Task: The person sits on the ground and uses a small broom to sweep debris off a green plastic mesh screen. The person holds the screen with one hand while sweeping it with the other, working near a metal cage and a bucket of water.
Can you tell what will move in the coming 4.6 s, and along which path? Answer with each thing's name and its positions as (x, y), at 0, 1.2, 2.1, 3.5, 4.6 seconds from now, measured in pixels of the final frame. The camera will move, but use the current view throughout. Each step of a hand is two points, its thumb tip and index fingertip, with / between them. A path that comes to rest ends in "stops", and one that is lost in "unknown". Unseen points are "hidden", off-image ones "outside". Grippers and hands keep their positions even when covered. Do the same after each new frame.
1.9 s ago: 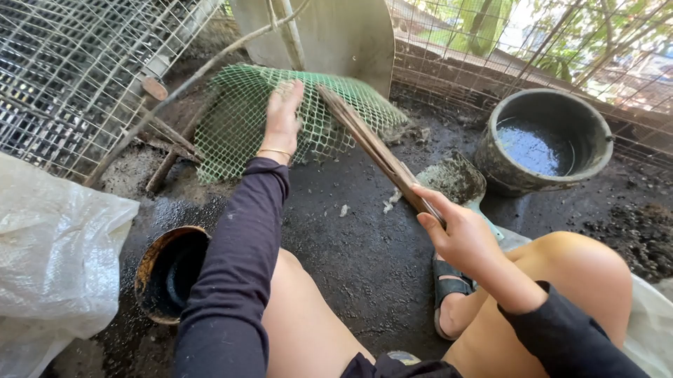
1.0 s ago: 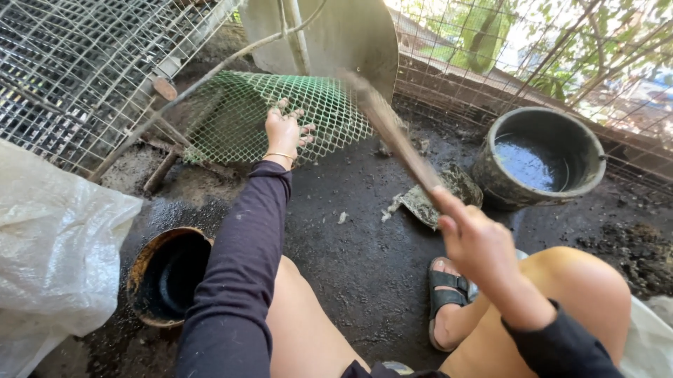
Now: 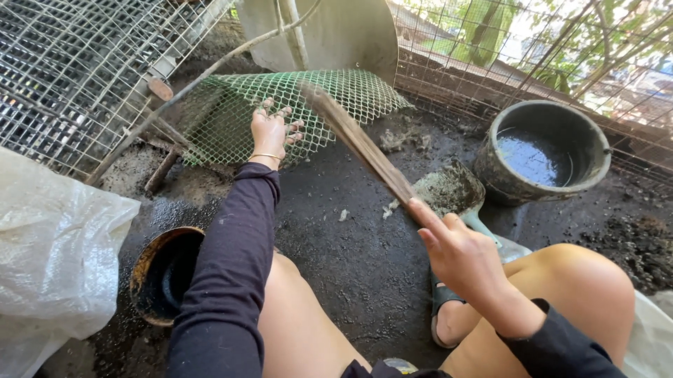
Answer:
green plastic mesh screen: (297, 107) (297, 111) (288, 107) (278, 109) (277, 105)
small stick broom: (366, 149) (419, 127) (402, 119) (367, 166) (418, 79)
left hand: (275, 113)/(269, 101) (282, 112)/(272, 102) (287, 112)/(279, 103) (287, 122)/(286, 114) (282, 117)/(281, 109)
right hand: (425, 232)/(411, 202) (448, 197)/(444, 168) (445, 202)/(441, 168) (421, 220)/(411, 189) (463, 153)/(461, 119)

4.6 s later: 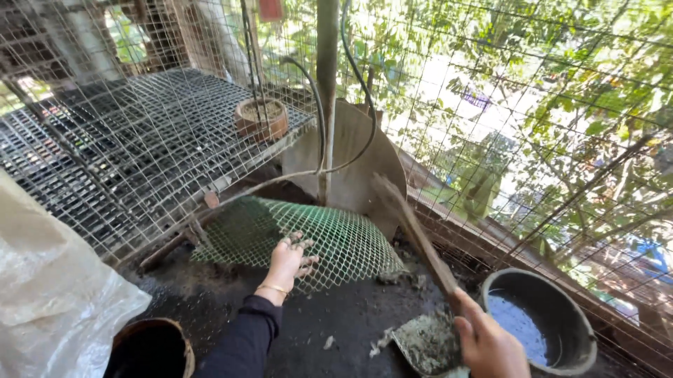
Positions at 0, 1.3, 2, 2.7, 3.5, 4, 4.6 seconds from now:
green plastic mesh screen: (300, 233) (289, 243) (290, 245) (284, 246) (295, 244) (294, 244) (287, 240)
small stick broom: (423, 247) (385, 260) (358, 271) (354, 263) (390, 263) (390, 264) (341, 272)
left hand: (301, 244)/(302, 237) (277, 260)/(284, 248) (282, 258)/(285, 249) (272, 260)/(277, 250) (278, 258)/(280, 247) stops
right hand: (458, 322)/(457, 290) (407, 318)/(404, 289) (382, 314)/(377, 292) (381, 328)/(378, 298) (409, 317)/(407, 292) (405, 316)/(405, 297) (376, 331)/(369, 302)

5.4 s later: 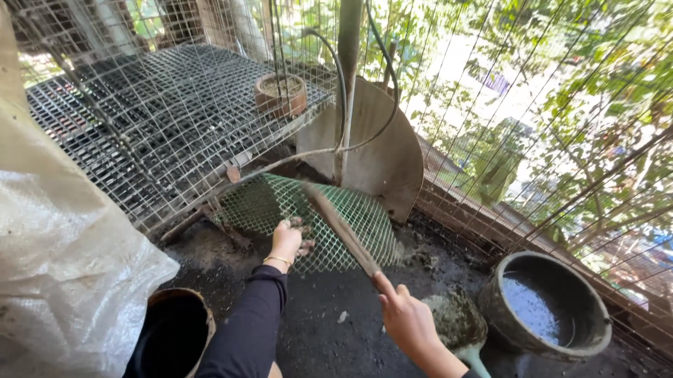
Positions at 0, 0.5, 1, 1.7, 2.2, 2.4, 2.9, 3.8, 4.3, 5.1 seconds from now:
small stick broom: (347, 236) (349, 249) (357, 253) (400, 239) (408, 231) (354, 251) (364, 238) (402, 252) (409, 239) (376, 251)
right hand: (382, 298)/(379, 271) (386, 306)/(378, 281) (401, 314)/(391, 284) (424, 301)/(422, 272) (429, 294)/(428, 266) (396, 316)/(393, 286) (403, 294)/(394, 271) (413, 287)/(411, 275) (422, 280)/(425, 272) (403, 306)/(400, 279)

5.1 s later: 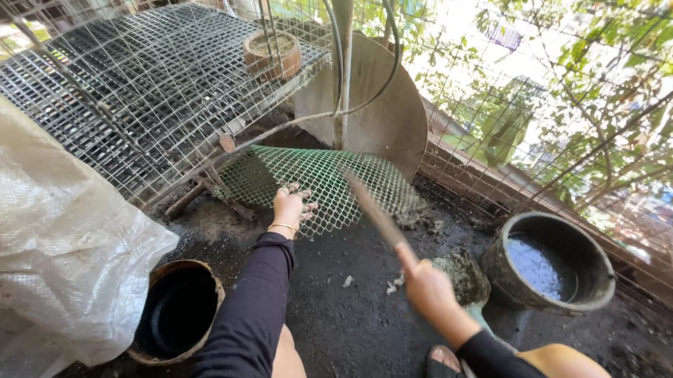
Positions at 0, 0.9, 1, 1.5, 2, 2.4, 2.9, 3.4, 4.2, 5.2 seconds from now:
small stick broom: (379, 215) (355, 223) (389, 214) (391, 216) (386, 209) (345, 222) (336, 221) (358, 219) (403, 195) (432, 193)
left hand: (301, 193)/(298, 187) (298, 191)/(295, 183) (300, 191)/(296, 184) (303, 191)/(300, 184) (298, 197)/(299, 184) (295, 200)/(291, 185) (292, 192)/(289, 184) (295, 199)/(294, 191) (296, 199)/(293, 190) (334, 192)/(320, 179)
right hand: (406, 268)/(403, 242) (400, 287)/(391, 259) (418, 265)/(422, 262) (430, 257)/(420, 237) (438, 257)/(426, 236) (401, 281)/(392, 254) (390, 285)/(379, 258) (407, 272)/(399, 249) (420, 247)/(420, 229) (453, 241)/(463, 224)

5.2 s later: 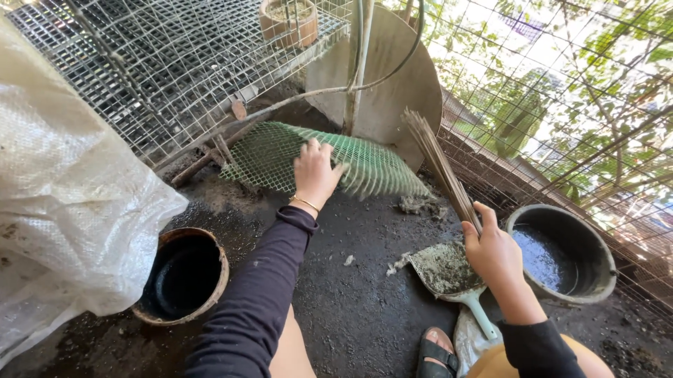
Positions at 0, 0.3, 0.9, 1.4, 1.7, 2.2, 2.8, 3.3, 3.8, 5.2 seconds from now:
green plastic mesh screen: (321, 160) (326, 148) (338, 148) (339, 160) (330, 165) (320, 166) (314, 169) (312, 171) (312, 161) (323, 147)
small stick broom: (444, 173) (467, 159) (394, 149) (391, 177) (409, 212) (405, 205) (403, 198) (405, 197) (349, 194) (431, 176)
left hand: (344, 167)/(330, 153) (345, 130)/(325, 130) (340, 113)/(340, 123) (333, 135)/(334, 142) (306, 145)/(311, 151) (287, 153)/(290, 163) (278, 159)/(274, 168) (276, 161)/(271, 167) (272, 161)/(264, 167) (320, 119)/(317, 123)
right hand: (461, 223)/(473, 207) (480, 220)/(495, 196) (399, 248)/(410, 225) (387, 263)/(398, 241) (401, 273)/(412, 253) (393, 264)/(406, 244) (399, 257)/(410, 240) (398, 255)/(405, 235) (365, 266)/(366, 247) (407, 244)/(417, 234)

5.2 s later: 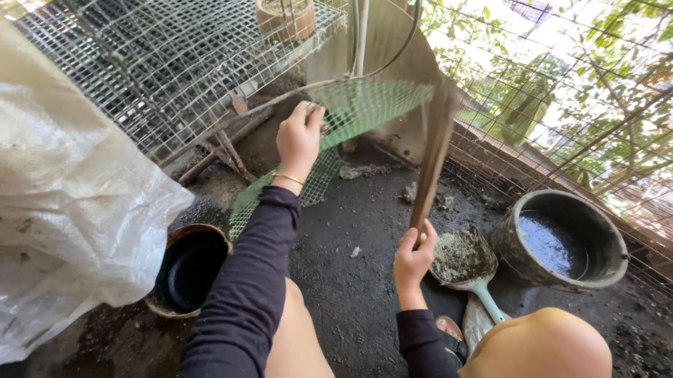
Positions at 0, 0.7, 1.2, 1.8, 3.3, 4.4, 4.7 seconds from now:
green plastic mesh screen: (326, 136) (355, 176) (353, 169) (363, 170) (341, 149) (335, 136) (333, 138)
small stick broom: (434, 163) (447, 150) (467, 98) (492, 66) (399, 210) (357, 210) (355, 239)
left hand: (321, 109)/(319, 114) (308, 104)/(313, 110) (349, 120)/(346, 121) (344, 172)/(338, 140) (299, 126)/(305, 139) (296, 121)/(303, 132) (292, 123)/(301, 133)
right hand: (413, 231)/(422, 221) (424, 245)/(428, 238) (429, 150)/(444, 146) (452, 88)/(477, 83) (380, 273)/(394, 250) (350, 283)/(365, 259) (356, 294)/(366, 272)

